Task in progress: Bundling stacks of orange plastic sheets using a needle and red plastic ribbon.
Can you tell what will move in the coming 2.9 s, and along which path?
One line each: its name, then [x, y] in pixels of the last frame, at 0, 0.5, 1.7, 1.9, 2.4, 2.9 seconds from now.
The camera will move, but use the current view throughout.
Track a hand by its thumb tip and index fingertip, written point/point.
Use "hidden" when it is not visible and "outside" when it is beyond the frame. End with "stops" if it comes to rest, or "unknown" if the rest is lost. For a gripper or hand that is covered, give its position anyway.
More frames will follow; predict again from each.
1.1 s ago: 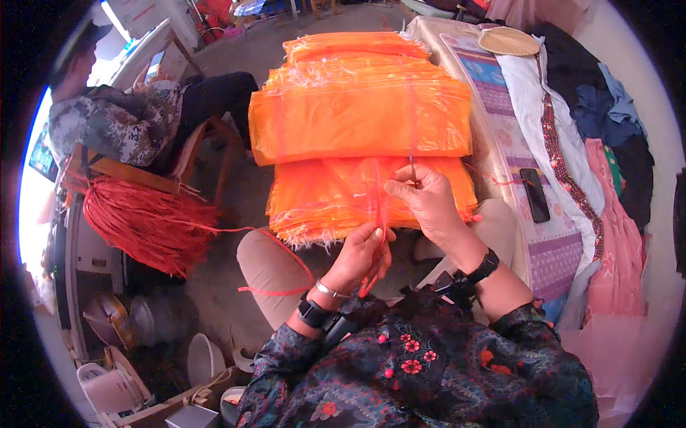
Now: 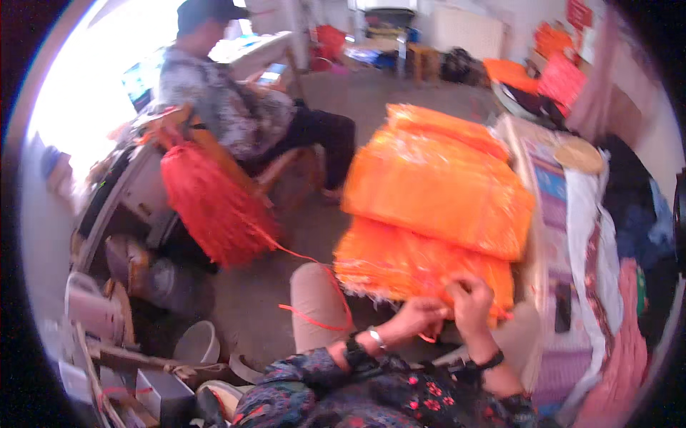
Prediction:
short red plastic ribbon: [439, 314] [432, 305] [420, 316] [419, 325] [431, 324] [431, 316]
metal needle: hidden [457, 308] [442, 300] [447, 300] [458, 298] [469, 296]
left hand: [444, 310]/[446, 317] [427, 295]/[434, 302] [418, 300]/[416, 298] [423, 302]/[420, 299] [432, 315]/[426, 312] [427, 306]/[422, 316]
right hand: [449, 282]/[451, 280] [438, 307]/[438, 309] [425, 302]/[427, 305] [429, 302]/[430, 307] [439, 309]/[437, 312] [449, 304]/[455, 298]

